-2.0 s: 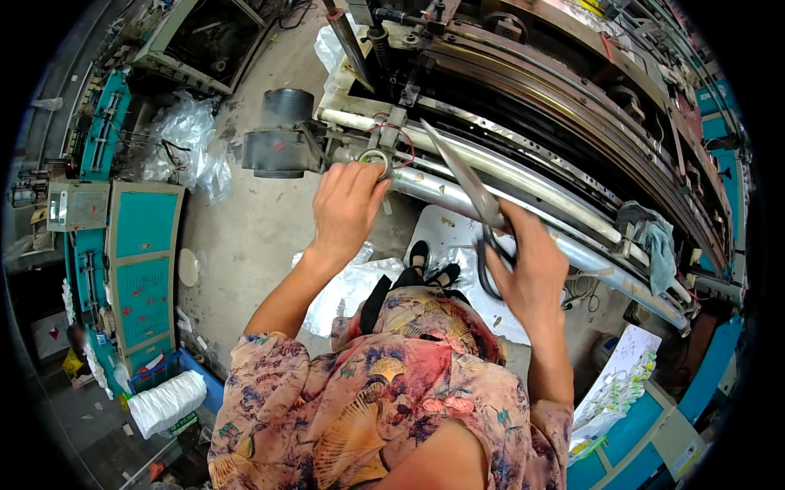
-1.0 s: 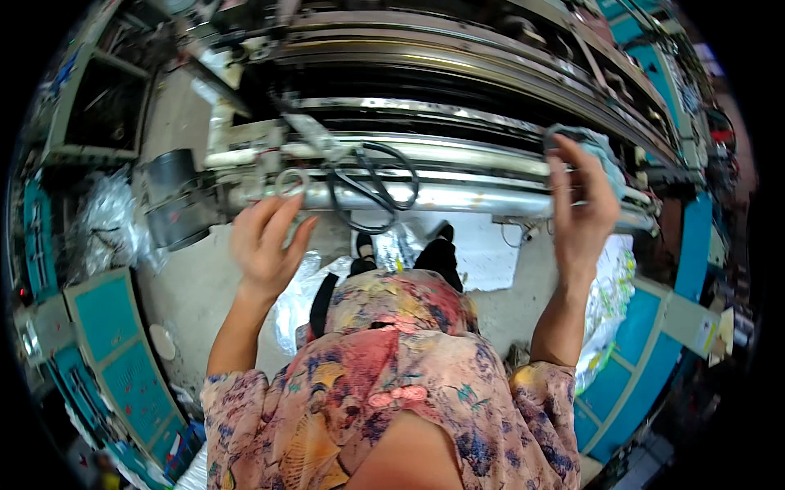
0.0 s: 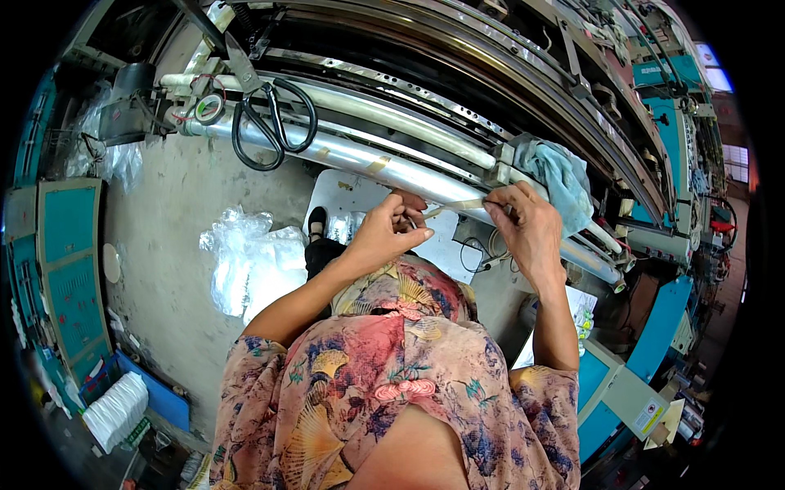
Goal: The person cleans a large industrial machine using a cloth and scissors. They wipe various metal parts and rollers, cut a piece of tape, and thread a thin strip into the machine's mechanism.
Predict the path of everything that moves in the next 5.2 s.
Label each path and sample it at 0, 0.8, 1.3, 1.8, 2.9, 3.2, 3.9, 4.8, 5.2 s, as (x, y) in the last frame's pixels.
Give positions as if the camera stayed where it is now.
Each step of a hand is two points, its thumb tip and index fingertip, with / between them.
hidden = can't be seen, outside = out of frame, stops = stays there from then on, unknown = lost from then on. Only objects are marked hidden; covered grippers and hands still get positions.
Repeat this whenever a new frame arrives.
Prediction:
thin tan tape strip: (451, 206) (432, 212) (415, 223) (382, 233) (375, 232) (375, 235) (370, 237) stops
left hand: (429, 236)/(420, 212) (378, 236)/(378, 227) (373, 228)/(378, 232) (367, 228)/(375, 239) (379, 246)/(378, 229) (375, 244)/(375, 236) (377, 251)/(369, 236) (370, 250)/(367, 241) (377, 251)/(365, 239)
right hand: (491, 208)/(495, 200) (494, 207)/(499, 200) (424, 245)/(427, 223) (408, 239)/(388, 224) (384, 239)/(390, 230) (392, 239)/(389, 228) (387, 241)/(384, 227) stops

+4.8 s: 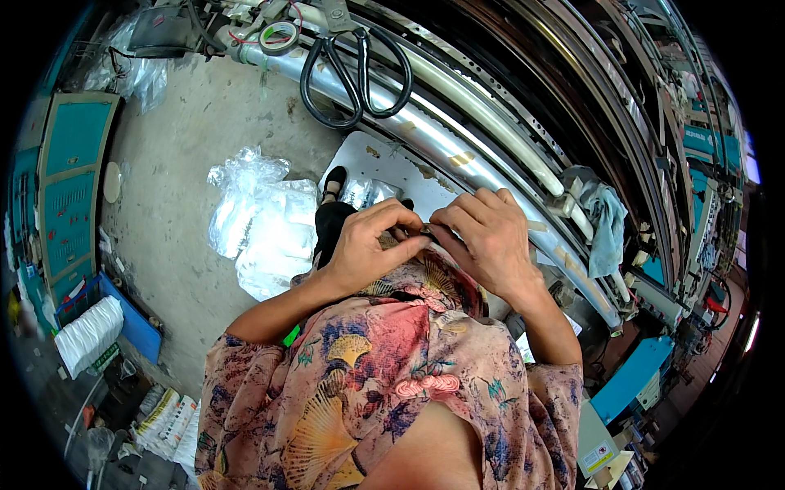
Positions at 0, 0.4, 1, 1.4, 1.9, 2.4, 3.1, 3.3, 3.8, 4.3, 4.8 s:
thin tan tape strip: (427, 228) (423, 230) (421, 226) (478, 222) (481, 219) (477, 217) (525, 250) (543, 233) (611, 196) (633, 169) (633, 167)
left hand: (417, 239)/(416, 229) (425, 243)/(415, 227) (412, 233)/(411, 227) (404, 228)/(404, 224) (400, 225)/(397, 220) (402, 212)/(400, 209) (438, 231)/(431, 233) (474, 187)/(465, 188) (569, 139)/(560, 135) (602, 112)/(594, 109) (599, 108)/(590, 106)
right hand: (437, 232)/(442, 220) (434, 232)/(440, 221) (440, 230)/(443, 216) (570, 235)/(577, 223) (546, 233)/(551, 225) (538, 239)/(547, 235) (573, 266)/(584, 270) (593, 280)/(601, 287) (635, 244)/(641, 251) (647, 222)/(651, 228) (647, 215)/(653, 223)

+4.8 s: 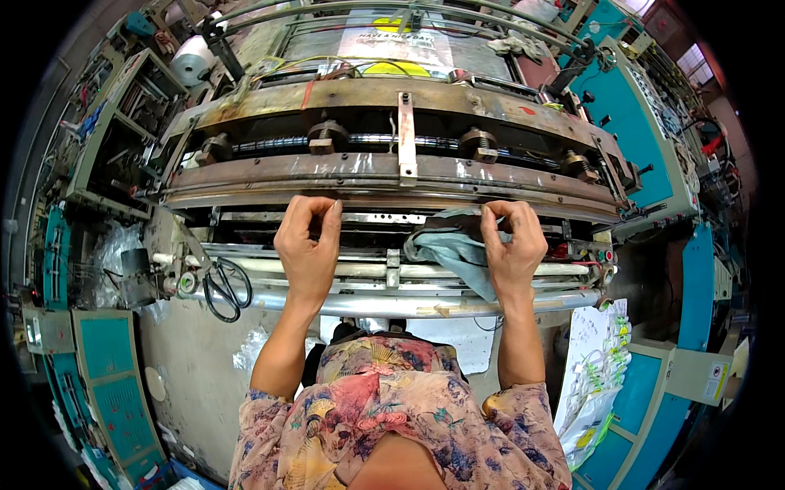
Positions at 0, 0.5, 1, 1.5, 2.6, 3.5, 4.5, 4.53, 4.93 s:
left hand: (335, 205)/(329, 210) (330, 204)/(324, 210) (338, 204)/(332, 207) (338, 202)/(331, 206) (336, 201)/(328, 206) (333, 201)/(323, 206) (356, 207)/(358, 201) (356, 207)/(357, 200) (341, 207)/(341, 200)
right hand: (486, 211)/(493, 212) (479, 210)/(486, 211) (484, 211)/(488, 211) (480, 210)/(486, 211) (478, 212)/(484, 213) (485, 207)/(495, 212) (462, 219)/(465, 213) (461, 218)/(464, 211) (495, 214)/(501, 210)

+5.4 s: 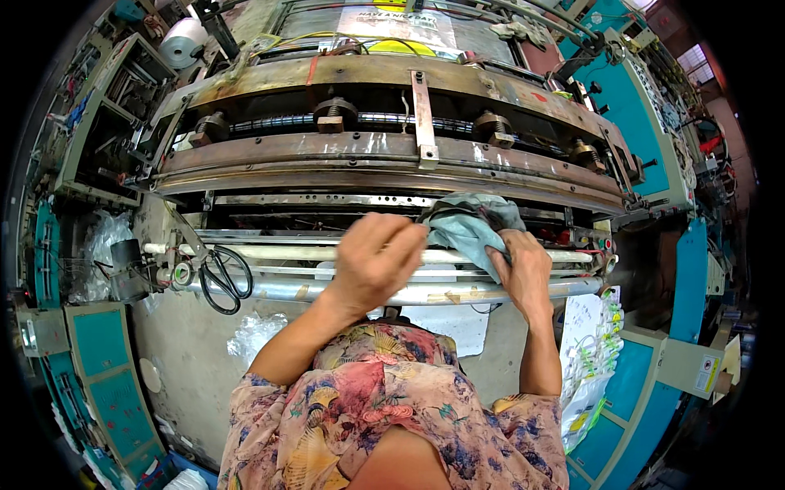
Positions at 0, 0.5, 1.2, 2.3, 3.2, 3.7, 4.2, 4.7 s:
thin tan tape strip: (423, 183) (423, 183) hidden (400, 176) (406, 180) (410, 176) stops
light blue cloth rag: (472, 228) (394, 225) (370, 192) (392, 209) (427, 213) (428, 212) (395, 208) (346, 193)
left hand: (415, 244)/(422, 228) (420, 227)/(449, 219) (408, 214)/(432, 212) (350, 183)/(348, 173) (350, 193)/(343, 187) (352, 182)/(340, 179) (349, 181)/(341, 173) (348, 180)/(339, 169)
right hand: (490, 257)/(503, 239) (453, 240)/(466, 217) (411, 198)/(402, 179) (437, 223)/(438, 205) (491, 207)/(491, 182) (488, 206)/(489, 183) (459, 215)/(460, 190) (414, 200)/(405, 181)

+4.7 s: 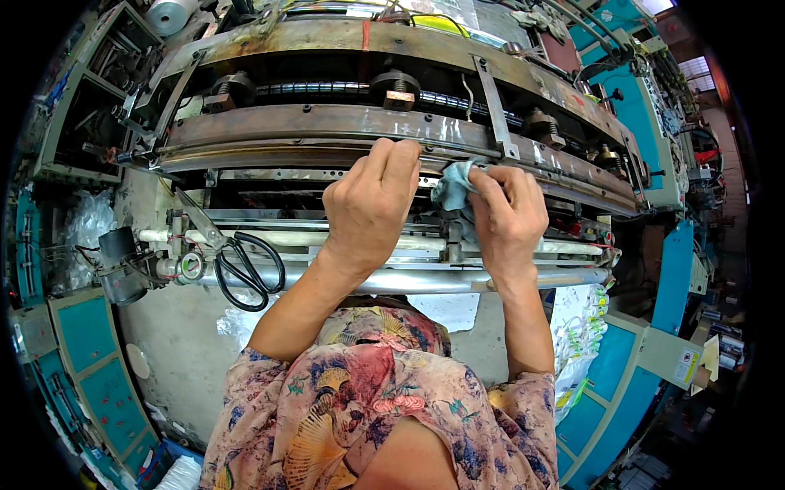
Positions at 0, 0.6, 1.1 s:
light blue cloth rag: (459, 191) (447, 194) (441, 195)
left hand: (411, 164)/(410, 152) (373, 208)/(360, 200) (383, 230)/(381, 223)

